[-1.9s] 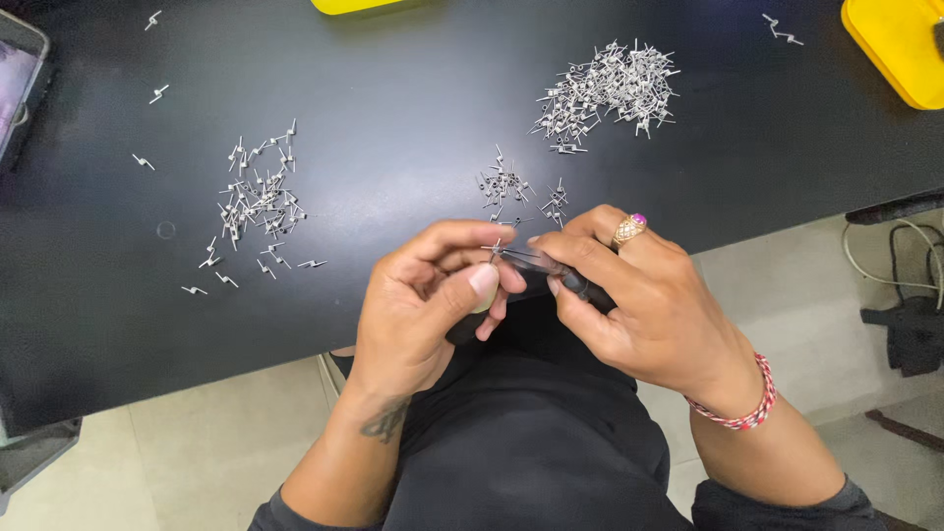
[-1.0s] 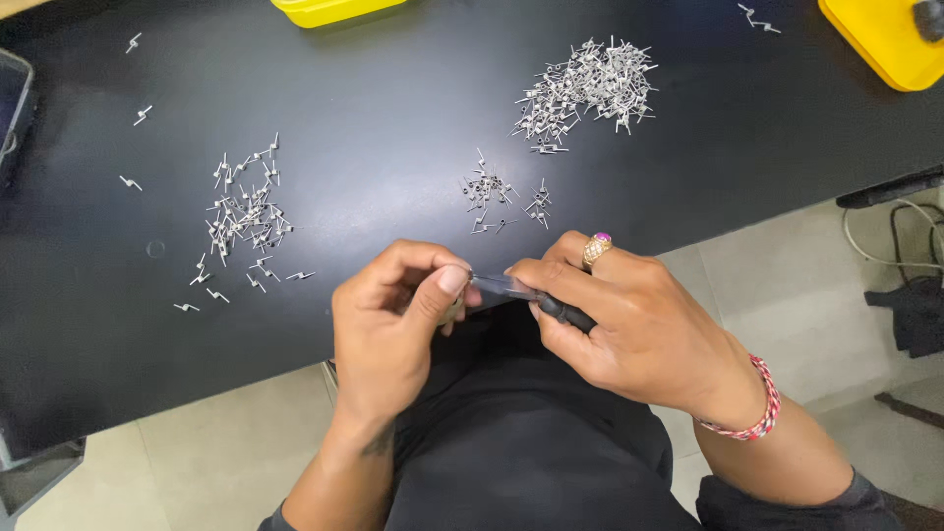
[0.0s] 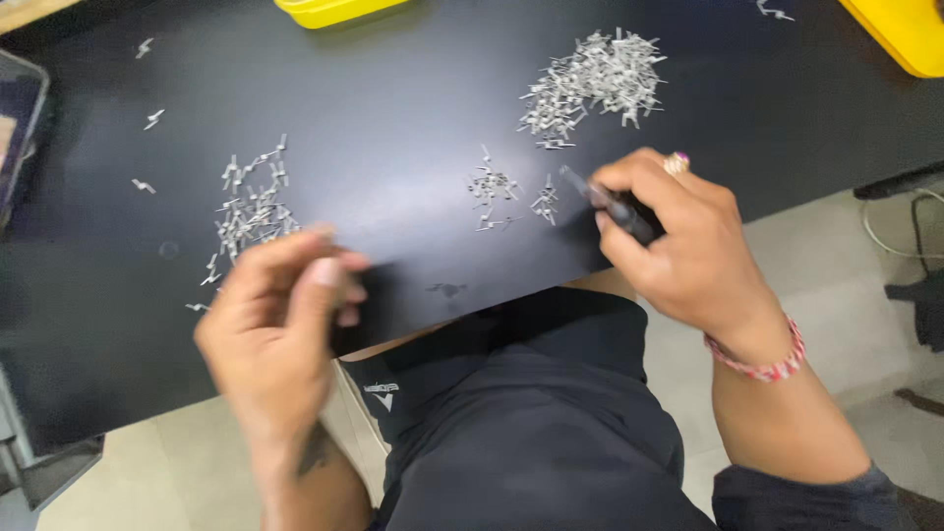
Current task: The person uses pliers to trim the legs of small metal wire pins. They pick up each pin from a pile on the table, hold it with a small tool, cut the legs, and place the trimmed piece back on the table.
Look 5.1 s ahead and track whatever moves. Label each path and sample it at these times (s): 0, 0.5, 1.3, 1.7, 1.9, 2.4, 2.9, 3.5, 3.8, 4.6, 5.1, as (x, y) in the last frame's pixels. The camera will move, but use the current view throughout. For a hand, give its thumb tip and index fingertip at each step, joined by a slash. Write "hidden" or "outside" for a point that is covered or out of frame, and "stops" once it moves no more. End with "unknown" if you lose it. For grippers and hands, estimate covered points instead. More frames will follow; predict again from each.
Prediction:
black-handled pliers: (611, 204) (548, 206) (611, 208) (600, 246) (589, 260) (599, 252) (557, 269) (554, 277) (549, 293) (572, 286) (558, 293)
small black and brass holding tool: (325, 295) (337, 302) (486, 287) (496, 291) (498, 294) (461, 288) (472, 305) (449, 286) (462, 306) (467, 313) (441, 318)
small metal wire pin: hidden hidden hidden (544, 265) (540, 268) (514, 253) (490, 250) (485, 255) (484, 274) (479, 275) (476, 295)
left hand: (331, 260)/(323, 241) (376, 273)/(375, 230) (516, 271)/(525, 240) (529, 276)/(525, 247) (528, 278)/(523, 254) (502, 265)/(508, 253) (479, 264)/(483, 258) (486, 267)/(468, 249) (469, 267)/(476, 282) (475, 284)/(471, 261) (470, 300)/(469, 297)
right hand: (609, 212)/(600, 201) (590, 200)/(544, 199) (573, 212)/(575, 207) (558, 255)/(572, 240) (552, 259)/(555, 251) (564, 264)/(569, 242) (558, 266)/(535, 246) (558, 279)/(537, 259) (552, 294)/(531, 281) (563, 284)/(542, 261) (562, 284)/(533, 263)

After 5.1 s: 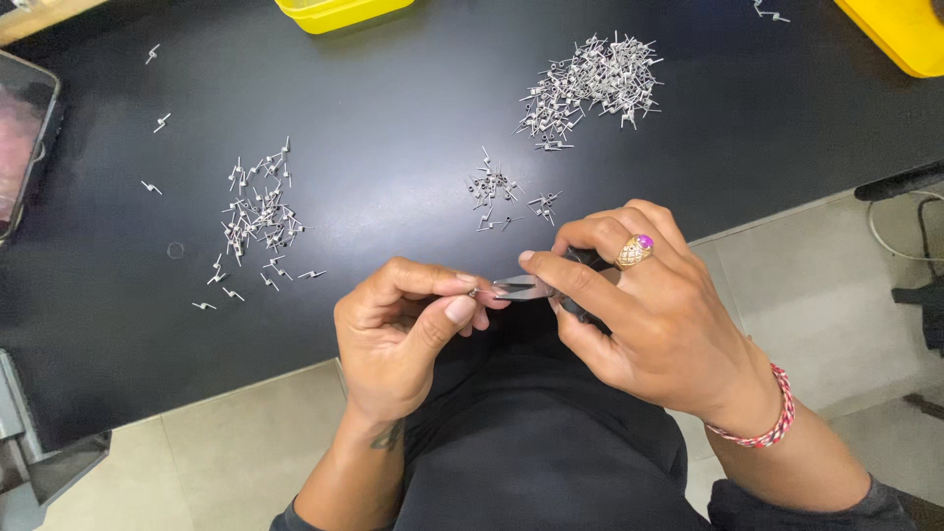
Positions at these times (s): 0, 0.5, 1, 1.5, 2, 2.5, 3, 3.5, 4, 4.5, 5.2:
black-handled pliers: (555, 291) (554, 318) (573, 211) (608, 189) (608, 251) (568, 274) (551, 274) (557, 286) (564, 285) (546, 297) (628, 211)
small black and brass holding tool: (440, 314) (346, 303) (262, 292) (417, 281) (489, 297) (462, 299) (450, 288) (449, 302) (462, 306) (440, 312) (247, 289)
small metal wire pin: (474, 292) (457, 339) (273, 264) hidden hidden hidden hidden hidden hidden hidden hidden
small metal wire pin: hidden hidden hidden hidden (544, 275) (474, 245) (482, 254) (491, 266) (473, 270) (479, 294) hidden
left hand: (468, 297)/(467, 294) (452, 333)/(448, 332) (239, 235)/(238, 230) (436, 279)/(440, 249) (527, 287)/(519, 263) (462, 260)/(467, 254) (477, 263)/(470, 254) (483, 286)/(478, 268) (470, 280)/(468, 254) (473, 300)/(471, 297) (225, 235)/(217, 233)
right hand: (559, 281)/(529, 260) (555, 312)/(532, 294) (587, 216)/(561, 207) (590, 193)/(593, 189) (553, 274)/(578, 255) (562, 277)/(536, 251) (550, 273)/(528, 252) (554, 285)/(531, 265) (560, 282)/(538, 261) (546, 294)/(520, 268) (624, 214)/(617, 212)

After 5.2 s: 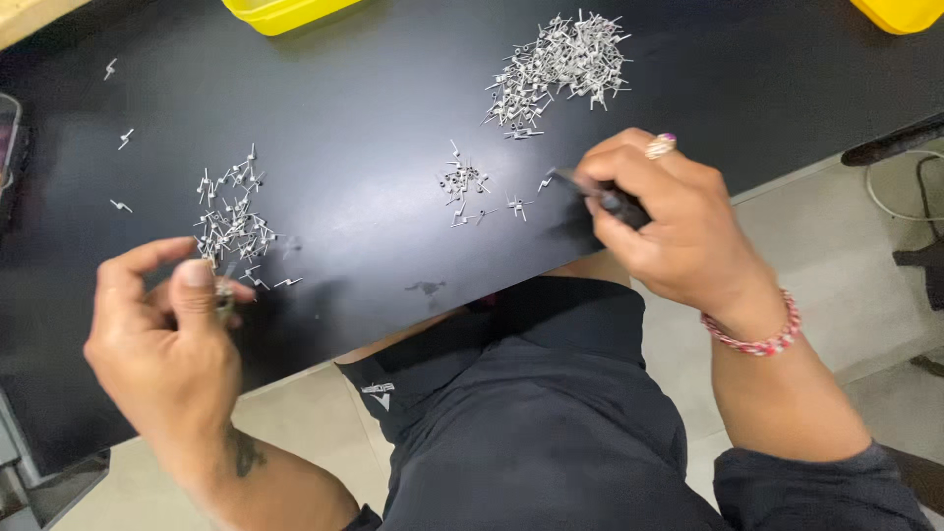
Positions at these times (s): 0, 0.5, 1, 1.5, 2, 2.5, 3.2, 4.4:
black-handled pliers: (602, 193) (566, 207) (566, 260) (526, 271) (525, 274) (526, 284) (540, 280) (550, 214)
small black and brass holding tool: (218, 301) (419, 294) (434, 302) (441, 303) (416, 293) (419, 300) (439, 313) (235, 306)
small metal wire pin: (544, 181) (518, 228) (493, 273) (454, 252) (458, 253) (461, 264) (451, 276) hidden
left hand: (189, 248)/(184, 246) (453, 283)/(457, 257) (476, 278)/(480, 272) (443, 270)/(442, 268) (452, 272)/(448, 247) (461, 285)/(440, 264) (443, 286)/(436, 259) (216, 246)/(215, 259)
right hand: (598, 196)/(590, 195) (534, 213)/(538, 208) (523, 273)/(530, 260) (523, 269)/(496, 248) (534, 278)/(501, 254) (532, 285)/(503, 266) (540, 278)/(511, 255) (562, 219)/(539, 212)

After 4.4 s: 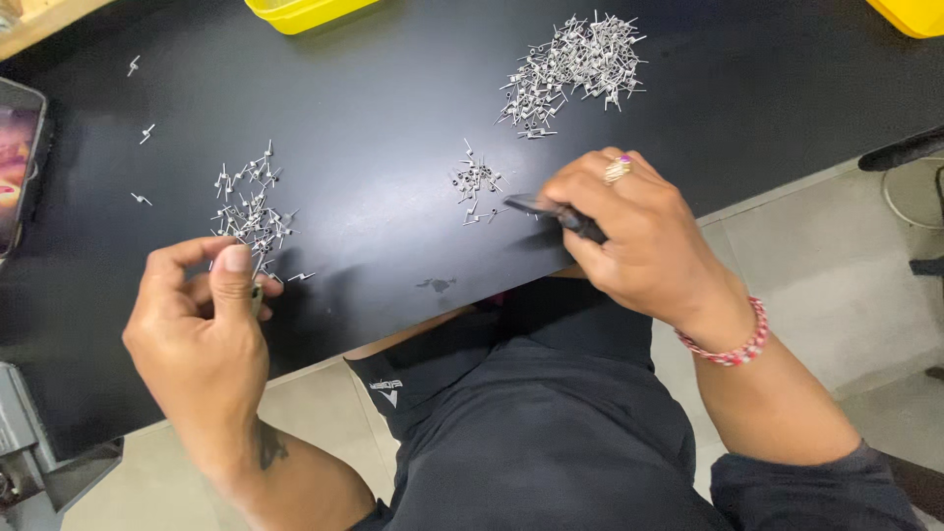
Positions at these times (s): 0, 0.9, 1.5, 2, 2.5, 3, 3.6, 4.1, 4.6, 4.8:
black-handled pliers: (563, 214) (576, 271) (535, 270) (534, 273) (529, 295) (539, 292) (580, 205) (524, 215) (565, 265) (574, 265)
small black and brass holding tool: (251, 298) (480, 305) (446, 310) (424, 294) (441, 318) (444, 321) (293, 301) (347, 314) (474, 315) (435, 301)
small metal wire pin: hidden (525, 282) (458, 257) (462, 253) (462, 282) (468, 280) hidden hidden hidden hidden
small metal wire pin: hidden hidden hidden hidden hidden hidden hidden hidden (514, 288) (476, 267)
left hand: (235, 239)/(233, 252) (518, 291)/(502, 260) (447, 271)/(453, 265) (461, 267)/(455, 246) (445, 276)/(451, 289) (467, 296)/(456, 297) (285, 266)/(254, 218) (383, 285)/(383, 246) (508, 298)/(492, 268) (464, 278)/(468, 268)
right hand: (575, 219)/(552, 212) (533, 280)/(541, 272) (529, 269)/(507, 247) (543, 283)/(513, 257) (535, 297)/(510, 284) (542, 289)/(521, 279) (585, 213)/(569, 204) (544, 213)/(517, 211) (525, 285)/(535, 272) (540, 280)/(532, 250)

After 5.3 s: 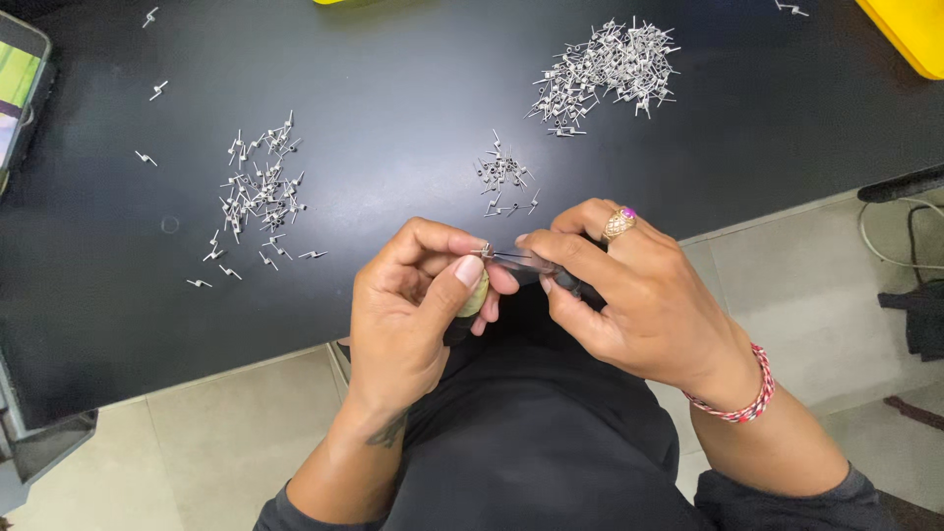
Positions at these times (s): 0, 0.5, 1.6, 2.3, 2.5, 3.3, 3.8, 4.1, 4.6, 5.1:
black-handled pliers: (555, 270) (552, 276) (581, 270) (534, 219) (595, 231) (597, 251) (562, 264) (556, 270) (556, 280) (571, 281)
small black and brass holding tool: (469, 301) (442, 282) (456, 296) (355, 272) (452, 287) (473, 290) (478, 294) (458, 283) (455, 294) (469, 301)
small metal wire pin: (485, 249) (487, 252) (467, 265) hidden hidden hidden hidden hidden hidden hidden
small metal wire pin: hidden hidden hidden hidden hidden (524, 259) (490, 244) (496, 250) (493, 260) (480, 266)
left hand: (477, 263)/(475, 261) (484, 259)/(475, 251) (457, 270)/(466, 265) (361, 256)/(354, 214) (494, 277)/(494, 248) (514, 268)/(516, 260) (484, 259)/(483, 252) (485, 250)/(483, 252) (487, 279)/(481, 263) (478, 274)/(474, 249)
right hand: (551, 270)/(528, 249) (556, 282)/(532, 257) (577, 274)/(553, 250) (557, 220)/(531, 209) (547, 239)/(568, 234) (560, 259)/(563, 241) (559, 262)/(534, 240) (560, 267)/(534, 249) (558, 284)/(536, 261) (566, 279)/(544, 254)

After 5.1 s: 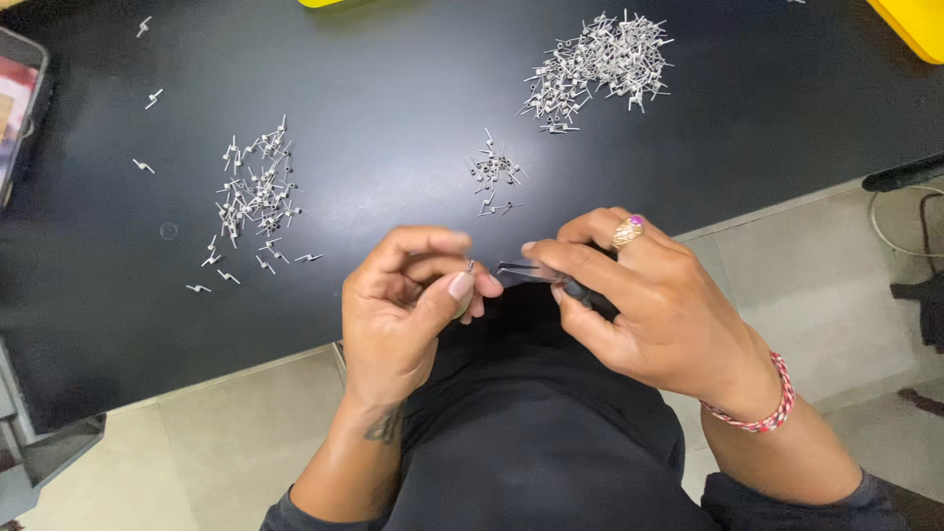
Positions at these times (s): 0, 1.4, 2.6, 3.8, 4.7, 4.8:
black-handled pliers: (561, 279) (516, 222) (582, 273) (539, 282) (567, 227) (555, 224)
small black and brass holding tool: (459, 301) (281, 286) (463, 300) (425, 291) (348, 282) (285, 286)
left hand: (468, 273)/(463, 249) (262, 239)/(260, 227) (471, 270)/(475, 264) (468, 277)/(457, 260) (342, 257)/(340, 240) (295, 249)/(246, 189)
right hand: (556, 276)/(532, 252) (535, 218)/(511, 212) (545, 276)/(554, 259) (543, 282)/(515, 265) (574, 241)/(558, 228) (565, 232)/(542, 223)

